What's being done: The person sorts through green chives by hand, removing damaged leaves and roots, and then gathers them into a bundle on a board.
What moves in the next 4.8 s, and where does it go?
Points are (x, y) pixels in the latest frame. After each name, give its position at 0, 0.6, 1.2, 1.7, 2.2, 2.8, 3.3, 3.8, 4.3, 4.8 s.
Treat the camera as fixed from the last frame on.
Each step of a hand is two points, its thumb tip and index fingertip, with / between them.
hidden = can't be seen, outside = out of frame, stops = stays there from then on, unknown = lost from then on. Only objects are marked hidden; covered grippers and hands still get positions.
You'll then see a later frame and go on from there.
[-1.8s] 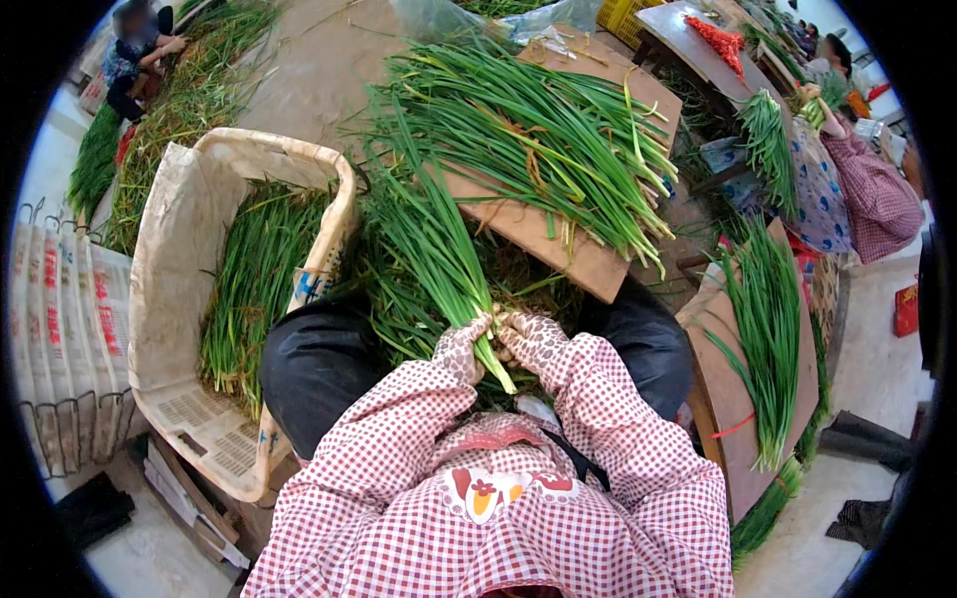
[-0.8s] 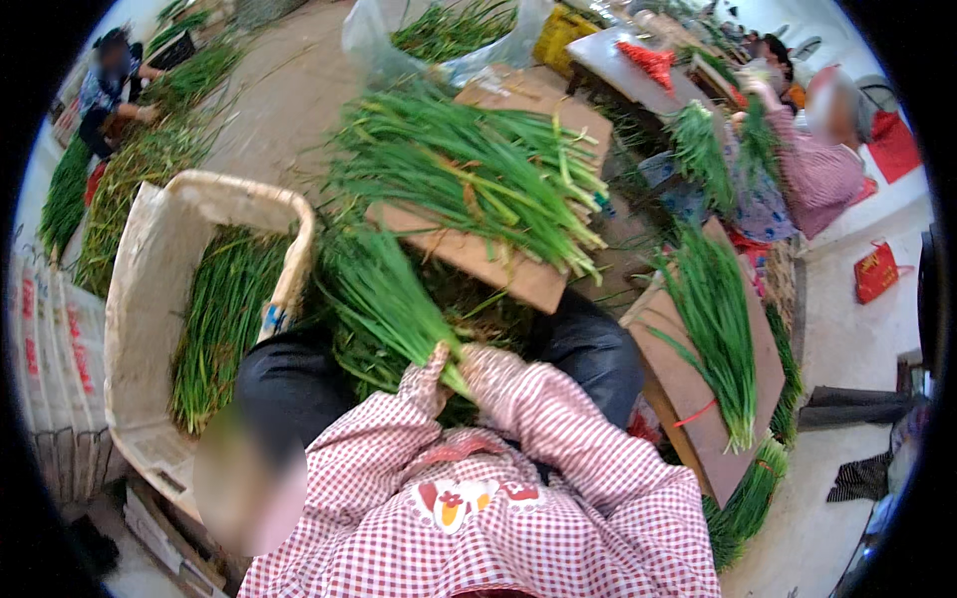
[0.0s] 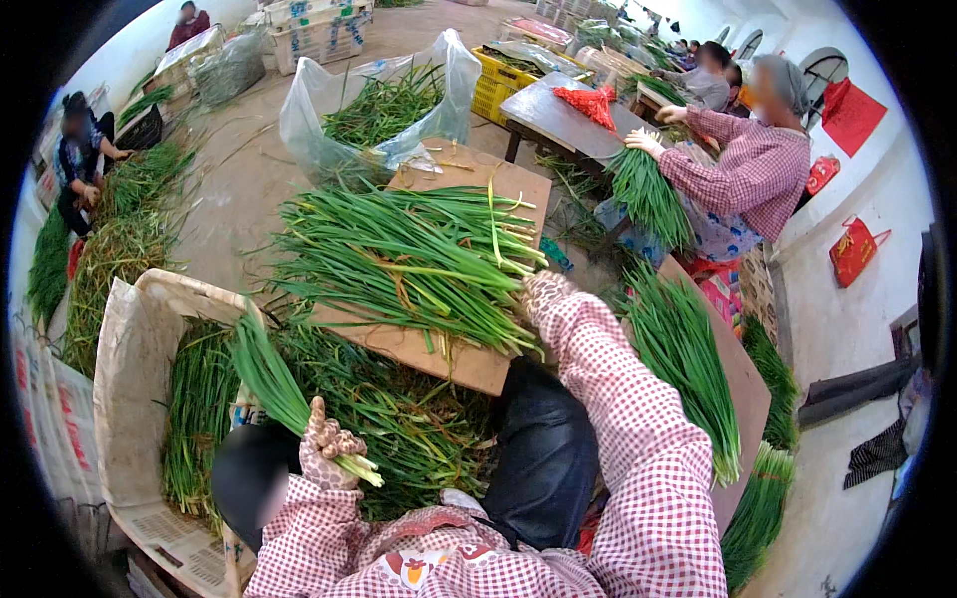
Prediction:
bunch of green chives: (284, 392) (264, 388) (322, 375) (329, 390) (301, 403) (201, 358) (294, 354) (291, 396) (308, 383) (283, 381)
few chive stalks: hidden (572, 139) (384, 339) hidden hidden hidden hidden hidden hidden hidden
left hand: (313, 416)/(319, 393) (308, 406)/(307, 391) (380, 405)/(383, 396) (376, 422)/(375, 398) (348, 419)/(358, 417) (255, 370)/(253, 354) (333, 390)/(344, 382) (331, 423)/(346, 422) (352, 430)/(360, 415) (344, 423)/(339, 413)
right hand: (525, 287)/(526, 280) (628, 163)/(622, 167) (446, 399)/(444, 374) (431, 470)/(425, 429) (395, 423)/(394, 421) (441, 480)/(443, 459) (397, 435)/(397, 437) (405, 490)/(413, 476) (368, 447)/(374, 430) (384, 438)/(396, 429)

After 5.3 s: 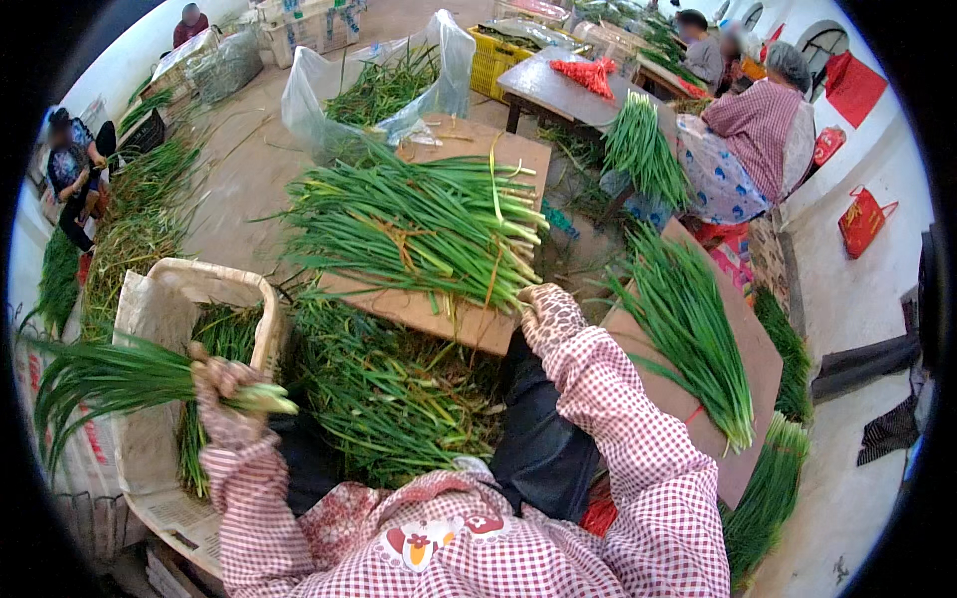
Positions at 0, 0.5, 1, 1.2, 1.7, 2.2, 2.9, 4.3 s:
bunch of green chives: (149, 377) (233, 349) (210, 369) (216, 369) (303, 372) (348, 340) (289, 362) (252, 361)
few chive stalks: hidden hidden (549, 198) (598, 123) (443, 253) (405, 355) hidden hidden
left hand: (196, 363)/(202, 351) (299, 373)/(296, 361) (277, 382)/(270, 362) (289, 376)/(278, 358) (364, 397)/(358, 385) (410, 382)/(407, 379) (357, 387)/(362, 388) (323, 382)/(310, 369)
right hand: (512, 319)/(519, 312) (555, 230)/(563, 230) (636, 149)/(640, 151) (681, 74)/(681, 81) (504, 303)/(506, 297) (464, 411)/(468, 394) (395, 391)/(394, 386) (428, 428)/(443, 413)

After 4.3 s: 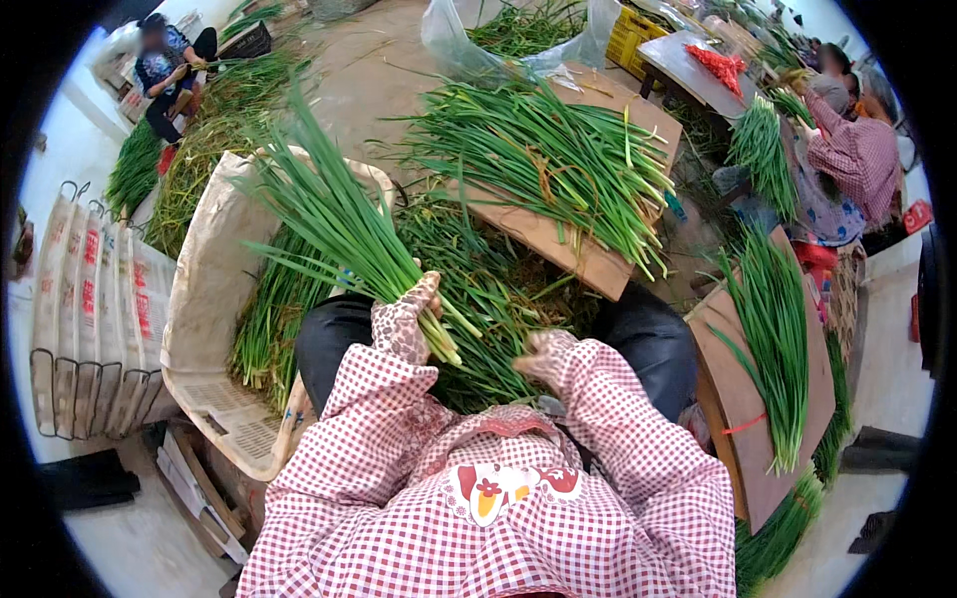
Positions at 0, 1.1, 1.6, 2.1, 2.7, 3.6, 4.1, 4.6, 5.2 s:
bunch of green chives: (359, 247) (250, 228) (337, 252) (237, 285) (312, 258) (362, 241) (311, 241) (458, 240) (447, 260)
left hand: (432, 282)/(419, 268) (341, 230)/(336, 223) (405, 272)/(399, 262) (318, 268)/(305, 249) (394, 292)/(383, 273) (449, 277)/(435, 252) (434, 296)/(417, 269) (531, 287)/(520, 266) (487, 290)/(499, 293)
right hand: (519, 357)/(535, 346) (604, 286)/(606, 284) (657, 223)/(656, 233) (603, 257)/(596, 245) unknown

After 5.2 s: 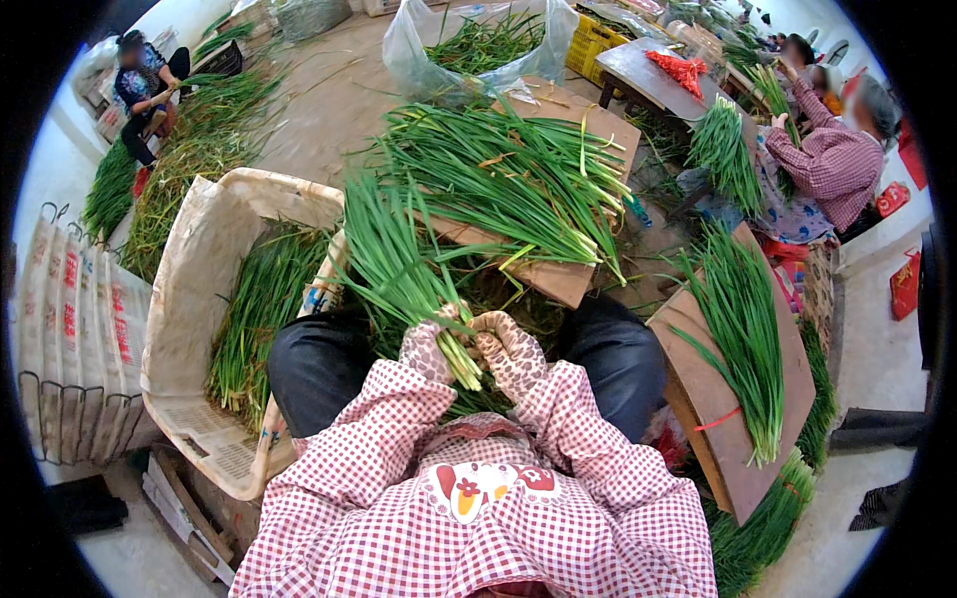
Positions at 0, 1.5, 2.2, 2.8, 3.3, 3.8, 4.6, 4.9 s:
bunch of green chives: (407, 277) (308, 268) (332, 279) (327, 284) (299, 273) (375, 284) (327, 263) (301, 275)
left hand: (447, 304)/(459, 306) (336, 292)/(342, 283) (377, 293)/(376, 280) (372, 303)/(370, 287) (373, 301)/(368, 278) (429, 321)/(431, 311) (368, 291)/(375, 269) (367, 301)/(361, 279)
right hand: (477, 335)/(470, 329) (501, 376)/(508, 367) (601, 229)/(610, 224) (614, 269)/(620, 270) (674, 174)/(674, 183) (522, 291)/(519, 272) (579, 256)/(586, 243) (621, 208)/(625, 204)

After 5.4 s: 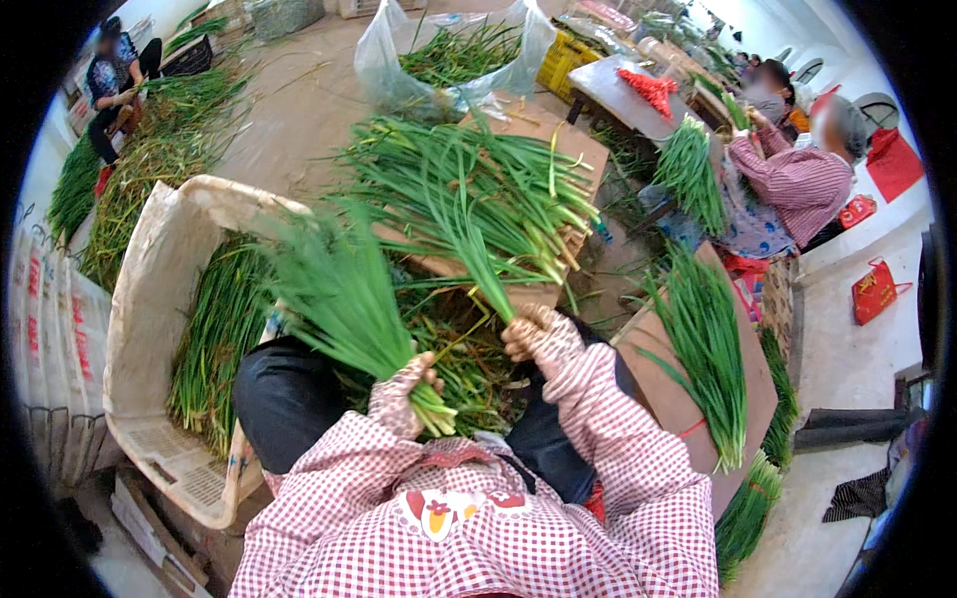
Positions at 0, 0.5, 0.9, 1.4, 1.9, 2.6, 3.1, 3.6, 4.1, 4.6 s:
bunch of green chives: (356, 314) (286, 282) (328, 302) (272, 295) (279, 302) (332, 288) (284, 300) (346, 265) (436, 211) (431, 224)
left hand: (417, 360)/(414, 349) (364, 330)/(365, 313) (369, 339)/(358, 312) (339, 349)/(324, 307) (349, 338)/(338, 308) (384, 332)/(387, 328) (338, 336)/(336, 316) (388, 317)/(387, 280) (454, 275)/(458, 279) (461, 281)/(464, 274)
right hand: (514, 326)/(509, 318) (545, 292)/(551, 276) (549, 261)/(555, 244) (608, 210)/(601, 215) (702, 52)/(693, 50) (510, 334)/(508, 315) (569, 238)/(571, 222) (564, 257)/(565, 256) (525, 326)/(514, 320) (489, 280)/(484, 274)

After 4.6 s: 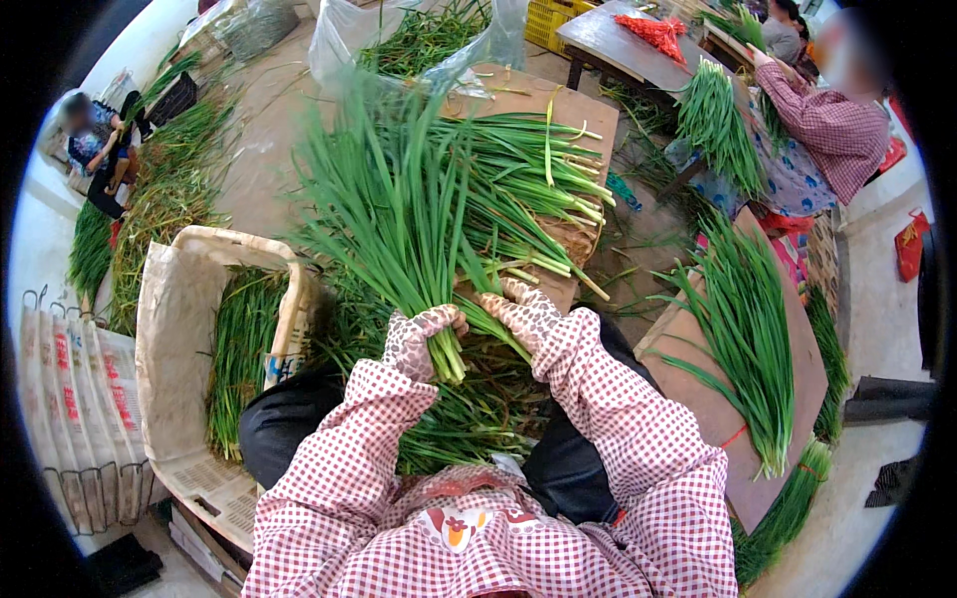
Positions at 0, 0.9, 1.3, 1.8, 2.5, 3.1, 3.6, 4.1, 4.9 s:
bunch of green chives: (404, 247) (209, 275) (285, 292) (193, 273) (294, 347) (308, 340) (328, 332) (349, 337) (685, 182)
left hand: (445, 309)/(452, 295) (261, 259)/(267, 259) (334, 319)/(340, 296) (274, 333)/(281, 304) (365, 363)/(381, 346) (392, 362)/(399, 346) (432, 362)/(439, 334) (414, 394)/(418, 362) (731, 341)/(724, 304)
right hand: (483, 296)/(481, 286) (524, 373)/(522, 324) (408, 314)/(406, 298) (441, 395)/(451, 317) (365, 363)/(379, 359) (391, 401)/(392, 340) (415, 406)/(419, 341) (454, 477)/(464, 407) (669, 353)/(704, 305)

